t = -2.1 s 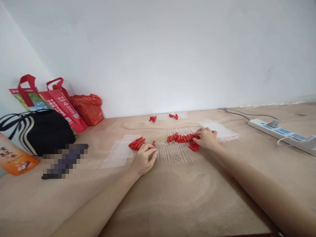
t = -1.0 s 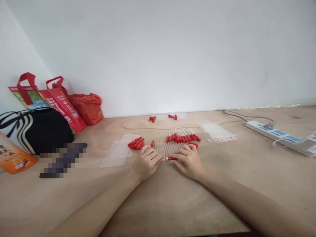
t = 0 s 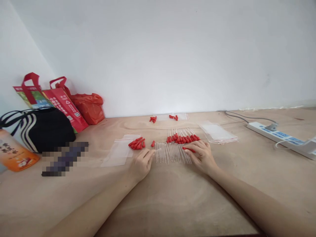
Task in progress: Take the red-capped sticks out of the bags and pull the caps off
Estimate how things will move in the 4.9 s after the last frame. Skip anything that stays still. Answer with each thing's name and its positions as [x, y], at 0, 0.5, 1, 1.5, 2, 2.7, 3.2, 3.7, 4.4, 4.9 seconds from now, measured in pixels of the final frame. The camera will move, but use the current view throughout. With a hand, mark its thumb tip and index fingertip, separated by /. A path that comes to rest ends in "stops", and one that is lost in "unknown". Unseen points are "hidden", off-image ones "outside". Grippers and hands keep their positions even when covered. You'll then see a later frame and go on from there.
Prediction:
red cap: [186, 149] [193, 140] [202, 141] [204, 142] [198, 143] hidden hidden hidden hidden hidden
clear thin stick: hidden hidden hidden hidden hidden [193, 132] [179, 138] [161, 159] [162, 163] [147, 146]
red cap: hidden hidden hidden hidden hidden [197, 137] [190, 141] [173, 159] [173, 163] [190, 141]
left hand: [151, 155]/[155, 153] [149, 151]/[152, 152] [150, 153]/[152, 154] [151, 151]/[153, 153] [153, 152]/[156, 150] [149, 151]/[152, 148] [154, 152]/[155, 144] [164, 159]/[164, 160] [160, 160]/[161, 163] [144, 152]/[149, 144]
right hand: [187, 151]/[184, 150] [192, 143]/[191, 143] [198, 142]/[197, 141] [198, 142]/[201, 146] [199, 141]/[201, 144] [197, 136]/[197, 138] [190, 143]/[187, 142] [173, 163]/[172, 158] [177, 164]/[178, 166] [191, 145]/[187, 142]

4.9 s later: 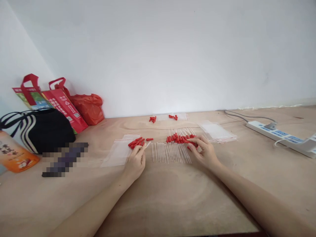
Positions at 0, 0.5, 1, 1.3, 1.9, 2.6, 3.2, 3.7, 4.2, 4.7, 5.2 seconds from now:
clear thin stick: [147, 145] [150, 150] [152, 151] [153, 152] hidden hidden hidden hidden hidden hidden hidden
red cap: [190, 141] [200, 141] [196, 145] [196, 144] hidden hidden hidden hidden hidden hidden hidden
clear thin stick: hidden hidden hidden hidden [195, 133] [161, 156] [161, 162] [161, 166] [149, 149] [150, 147] [151, 151]
red cap: hidden hidden hidden hidden [201, 136] [174, 156] [172, 162] [171, 166] [185, 151] [200, 137] [204, 139]
left hand: [144, 152]/[149, 144] [149, 152]/[150, 147] [153, 156]/[153, 147] [152, 155]/[153, 148] [153, 156]/[153, 147] [152, 157]/[153, 145] [162, 163]/[165, 163] [162, 164]/[161, 167] [145, 153]/[148, 152] [147, 150]/[151, 149] [154, 156]/[153, 151]
right hand: [190, 145]/[186, 142] [195, 141]/[195, 140] [191, 147]/[194, 148] [198, 138]/[199, 140] [197, 135]/[197, 138] [178, 158]/[177, 156] [171, 164]/[170, 160] [172, 167]/[172, 167] [186, 153]/[184, 152] [199, 139]/[198, 137] [200, 141]/[200, 141]

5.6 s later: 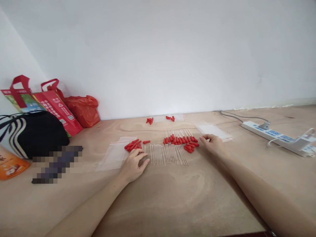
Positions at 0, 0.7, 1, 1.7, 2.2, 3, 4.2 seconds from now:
clear thin stick: hidden [192, 131] [166, 148] [157, 167] [149, 159] [145, 153] hidden
red cap: hidden [196, 136] [178, 150] [168, 167] [179, 158] [201, 140] hidden
left hand: [148, 159]/[148, 156] [146, 160]/[147, 153] [151, 159]/[151, 146] [157, 166]/[159, 168] [147, 161]/[150, 161] [144, 155]/[146, 156] [147, 157]/[147, 153]
right hand: [200, 138]/[199, 141] [197, 136]/[199, 141] [182, 151]/[182, 152] [169, 167]/[168, 166] [179, 160]/[176, 160] [197, 141]/[197, 142] [192, 137]/[195, 140]

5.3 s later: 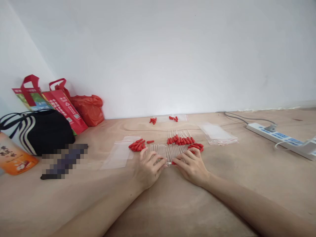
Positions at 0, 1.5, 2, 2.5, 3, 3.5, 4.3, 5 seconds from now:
clear thin stick: [164, 163] [148, 153] hidden hidden hidden hidden hidden hidden
red cap: [175, 163] [201, 140] [199, 143] hidden hidden hidden hidden hidden
clear thin stick: hidden hidden hidden [189, 134] [188, 134] [167, 160] [163, 169] [157, 165]
red cap: hidden hidden hidden [193, 139] [193, 139] [181, 159] [174, 168] [183, 165]
left hand: [165, 164]/[167, 161] [151, 154]/[152, 153] [150, 153]/[150, 151] [147, 152]/[149, 152] [147, 153]/[148, 152] [158, 162]/[160, 150] [161, 167]/[161, 170] [152, 165]/[155, 167]
right hand: [178, 162]/[173, 162] [202, 140]/[202, 142] [203, 138]/[203, 144] [192, 135]/[195, 137] [191, 137]/[195, 139] [179, 159]/[181, 161] [173, 168]/[175, 168] [182, 166]/[183, 167]

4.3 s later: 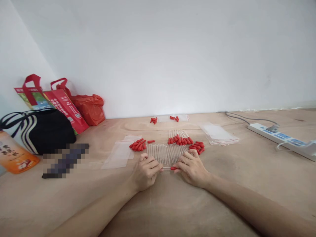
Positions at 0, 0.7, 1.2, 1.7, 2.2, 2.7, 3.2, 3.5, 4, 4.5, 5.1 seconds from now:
clear thin stick: [163, 169] [158, 165] [146, 147] [148, 154] hidden hidden hidden hidden hidden hidden hidden
red cap: [174, 169] [183, 165] [205, 133] [200, 139] [200, 142] hidden hidden hidden hidden hidden hidden
clear thin stick: hidden hidden hidden hidden hidden [188, 134] [176, 140] [161, 165] [162, 169] [153, 156] [148, 152]
red cap: hidden hidden hidden hidden hidden [191, 140] [187, 144] [171, 165] [171, 169] [183, 159] [200, 137]
left hand: [162, 167]/[162, 169] [153, 165]/[155, 167] [144, 150]/[148, 147] [152, 157]/[151, 156] [152, 156]/[152, 154] [145, 151]/[147, 144] [151, 156]/[151, 143] [162, 165]/[165, 163] [161, 167]/[163, 171] [149, 159]/[152, 157] [148, 152]/[150, 153]
right hand: [174, 169]/[176, 168] [183, 166]/[184, 167] [205, 135]/[205, 132] [200, 138]/[202, 140] [202, 137]/[202, 142] [191, 137]/[194, 142] [184, 143]/[186, 145] [175, 166]/[175, 167] [174, 169]/[174, 170] [186, 159]/[183, 158] [200, 139]/[201, 140]

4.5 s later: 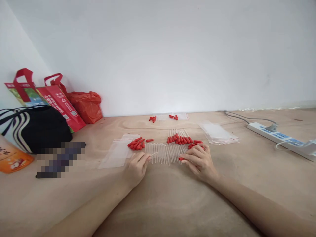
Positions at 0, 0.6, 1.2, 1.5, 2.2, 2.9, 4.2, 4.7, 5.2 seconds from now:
clear thin stick: [152, 155] [146, 152] hidden hidden hidden hidden hidden hidden hidden
red cap: [182, 159] [199, 136] [199, 142] [198, 143] hidden hidden hidden hidden hidden
clear thin stick: hidden hidden hidden hidden [188, 124] [164, 166] [146, 147] [146, 153] hidden
red cap: hidden hidden hidden hidden [192, 132] [176, 167] [200, 135] stops
left hand: [148, 159]/[151, 157] [146, 151]/[148, 152] [149, 159]/[151, 153] [154, 166]/[157, 155] [154, 167]/[159, 156] [163, 167]/[167, 165] [144, 150]/[149, 145] [150, 155]/[150, 154] [151, 156]/[152, 153]
right hand: [185, 159]/[182, 158] [200, 139]/[200, 140] [197, 142]/[200, 144] [197, 136]/[198, 138] [189, 131]/[189, 134] [173, 168]/[172, 166] [202, 138]/[199, 134] [202, 139]/[201, 139] [203, 137]/[204, 138]

